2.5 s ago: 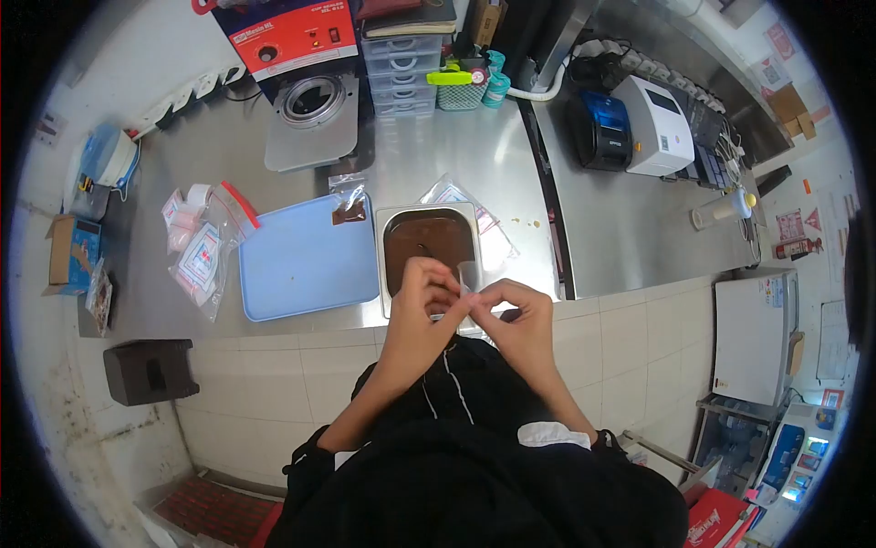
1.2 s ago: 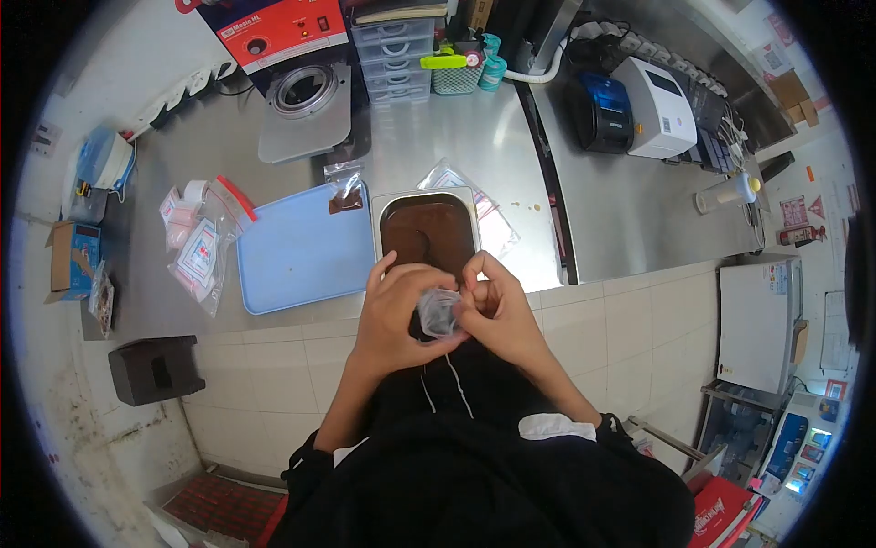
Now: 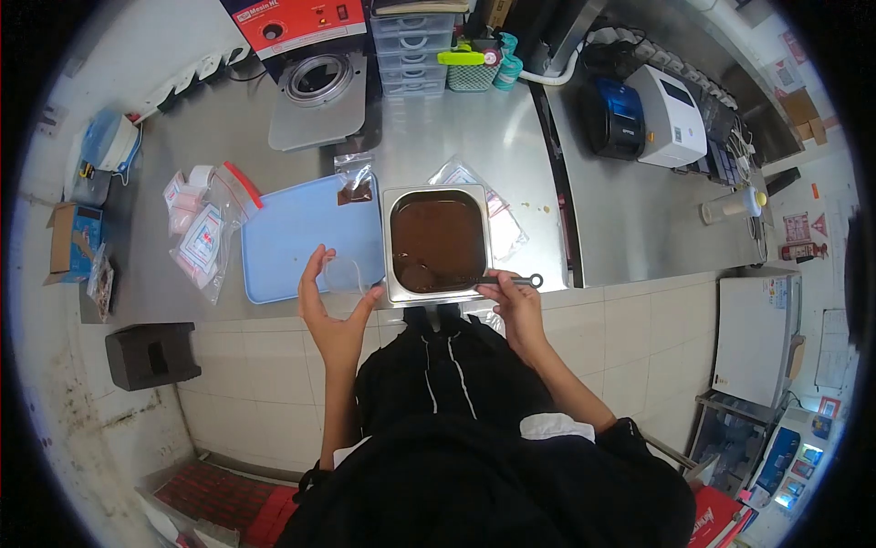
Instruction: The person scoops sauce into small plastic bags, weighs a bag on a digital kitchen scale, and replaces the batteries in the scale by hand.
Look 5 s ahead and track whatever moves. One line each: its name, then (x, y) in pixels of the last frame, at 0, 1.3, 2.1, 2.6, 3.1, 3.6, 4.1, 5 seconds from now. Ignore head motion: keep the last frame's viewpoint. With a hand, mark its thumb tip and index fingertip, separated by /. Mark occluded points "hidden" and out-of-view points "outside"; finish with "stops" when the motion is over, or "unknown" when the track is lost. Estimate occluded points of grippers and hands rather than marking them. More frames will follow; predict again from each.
black long-handled ladle: (468, 281) (530, 213) (507, 243) (501, 238) (490, 251) (479, 264) (467, 278) (467, 278)
small clear zip bag: (342, 278) (440, 221) (435, 215) (419, 214) (455, 240) (461, 276) (346, 225) (355, 184)
left hand: (382, 288)/(325, 250) (468, 241)/(430, 201) (466, 233)/(433, 184) (448, 232)/(411, 185) (449, 245)/(438, 209) (437, 265)/(440, 259) (318, 214)/(319, 212) (378, 211)/(370, 197)
right hand: (503, 273)/(489, 274) (603, 229)/(580, 220) (545, 287)/(541, 275) (539, 241)/(525, 239) (457, 257)/(481, 237) (462, 276)/(469, 272) (512, 272)/(517, 274) (533, 231)/(533, 229)

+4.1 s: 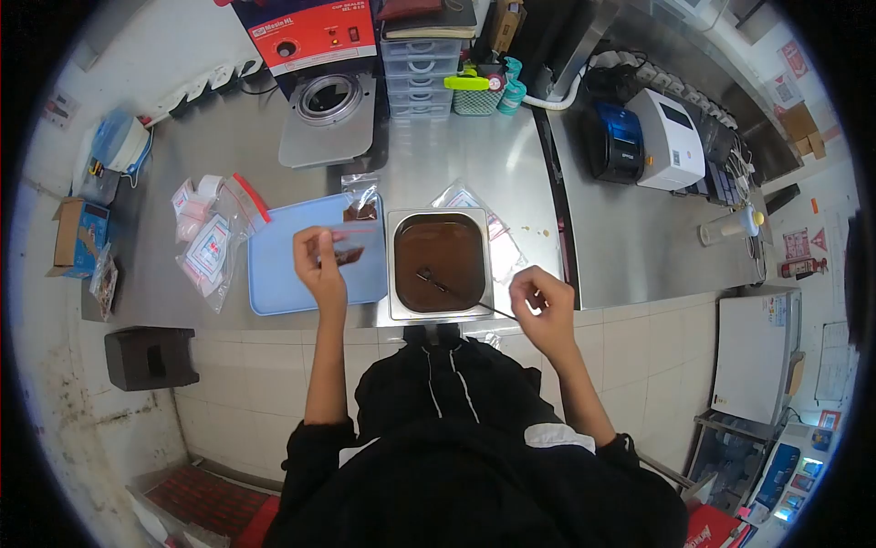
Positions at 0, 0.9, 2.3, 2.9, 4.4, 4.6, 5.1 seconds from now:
black long-handled ladle: (465, 297) (465, 297) (465, 297) hidden (467, 296) (468, 301) (505, 270)
small clear zip bag: (352, 244) (361, 205) stops
small clear zip bag: hidden (522, 257) (457, 293) (458, 284) (349, 297) (357, 295) (388, 267)
left hand: (325, 232)/(326, 229) (382, 232)/(376, 217) (458, 303)/(454, 312) (426, 294)/(423, 290) (378, 310)/(342, 276) (381, 308)/(349, 273) (416, 278)/(381, 244)
right hand: (509, 294)/(514, 295) (532, 254)/(532, 253) (463, 309)/(466, 313) (480, 299)/(493, 301) (489, 291)/(481, 290) (501, 296)/(489, 295) (543, 281)/(532, 273)

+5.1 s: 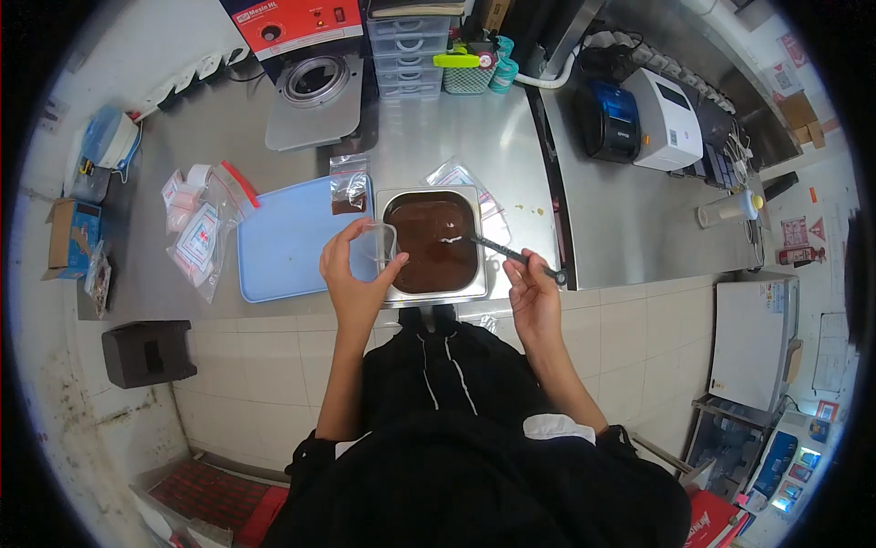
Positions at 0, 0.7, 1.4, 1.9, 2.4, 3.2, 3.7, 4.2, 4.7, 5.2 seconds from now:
black long-handled ladle: (498, 248) (513, 210) (500, 235) (476, 255) hidden hidden (477, 281) stops
small clear zip bag: (375, 247) (425, 217) (423, 209) (392, 213) (445, 241) (411, 268) (345, 200) (350, 193) stops
left hand: (404, 257)/(368, 223) (447, 232)/(411, 197) (448, 223)/(414, 181) (419, 233)/(377, 190) (430, 255)/(404, 215) (395, 255)/(392, 252) (325, 199)/(333, 201) (266, 255)/(239, 253) (244, 525)/(245, 519) (226, 545)/(230, 537)
right hand: (537, 259)/(526, 251) (573, 223)/(558, 214) (523, 273)/(525, 260) (495, 262)/(493, 248) (447, 251)/(453, 242) (437, 273)/(447, 273) (558, 268)/(557, 272) (431, 302)/(432, 285) (245, 443)/(242, 437) (241, 519)/(239, 518)

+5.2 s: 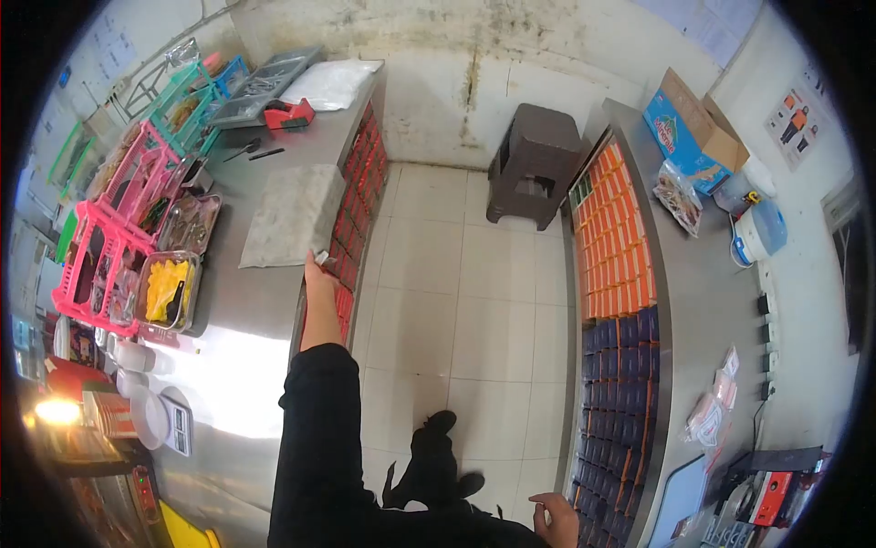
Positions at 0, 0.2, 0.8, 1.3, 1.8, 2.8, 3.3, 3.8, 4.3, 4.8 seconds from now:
gray cleaning cloth: (292, 215) (321, 238) outside outside outside outside outside outside outside outside
left hand: (311, 249)/(320, 257) (351, 270)/(350, 264) outside outside outside outside outside outside outside outside
right hand: (541, 508)/(536, 500) (545, 487)/(542, 479) outside outside outside outside outside outside unknown

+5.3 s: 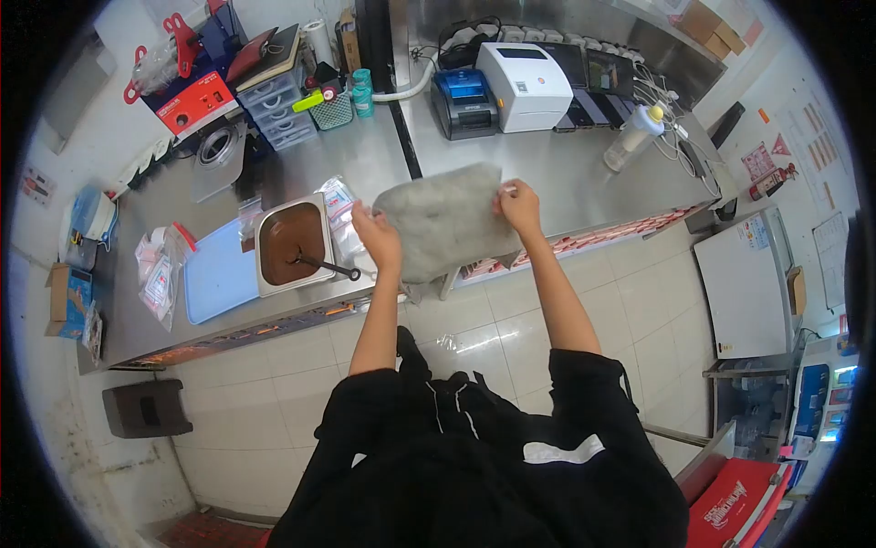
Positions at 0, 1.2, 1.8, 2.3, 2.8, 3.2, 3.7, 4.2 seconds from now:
small clear zip bag: hidden (351, 223) (286, 197) (281, 221) (300, 217) (288, 219) (279, 209) (244, 248)
left hand: (386, 214)/(367, 198) (212, 292)/(214, 284) (283, 192)/(294, 185) (283, 222)/(277, 210) (265, 242)/(264, 247) (264, 219)/(266, 242) (268, 228)/(257, 220) (263, 263)/(245, 223)
right hand: (495, 194)/(503, 182) (354, 234)/(356, 234) (286, 232)/(289, 213) (288, 231)/(290, 226) (271, 243)/(283, 244) (266, 242)/(275, 246) (293, 229)/(301, 219) (315, 233)/(332, 215)

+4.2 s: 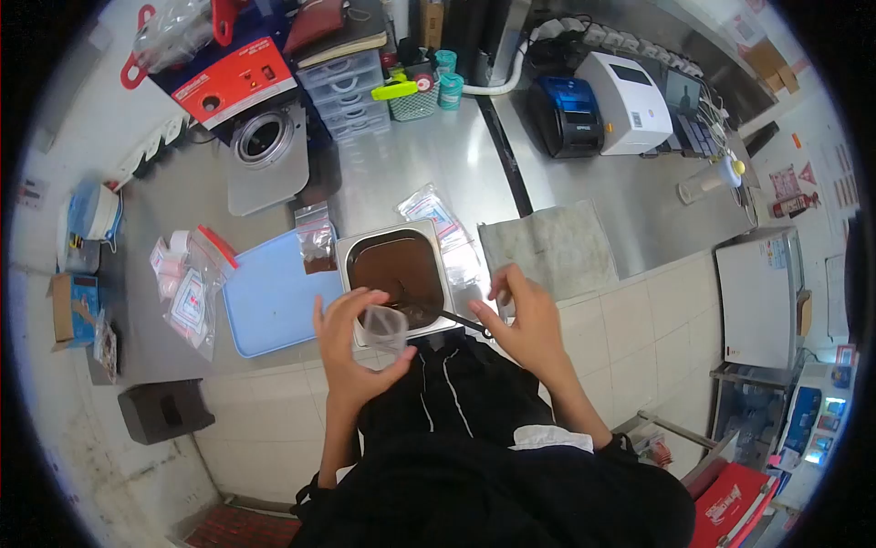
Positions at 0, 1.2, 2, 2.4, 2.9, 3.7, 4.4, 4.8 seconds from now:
black long-handled ladle: (443, 314) (416, 309) (455, 265) (470, 252) (469, 247) (478, 230) hidden hidden
small clear zip bag: (382, 333) (295, 360) (316, 338) (362, 284) (381, 263) (374, 270) (342, 399) (277, 544)
left hand: (409, 349)/(382, 301) (324, 363)/(276, 339) (344, 342)/(301, 317) (384, 296)/(352, 269) (405, 277)/(368, 243) (399, 287)/(353, 246) (355, 430)/(295, 402) outside
right hand: (476, 309)/(496, 287) (411, 320)/(405, 313) (492, 265)/(474, 262) (514, 259)/(498, 255) (520, 274)/(502, 255) (534, 261)/(514, 244) (365, 399)/(356, 375) (284, 539)/(289, 528)

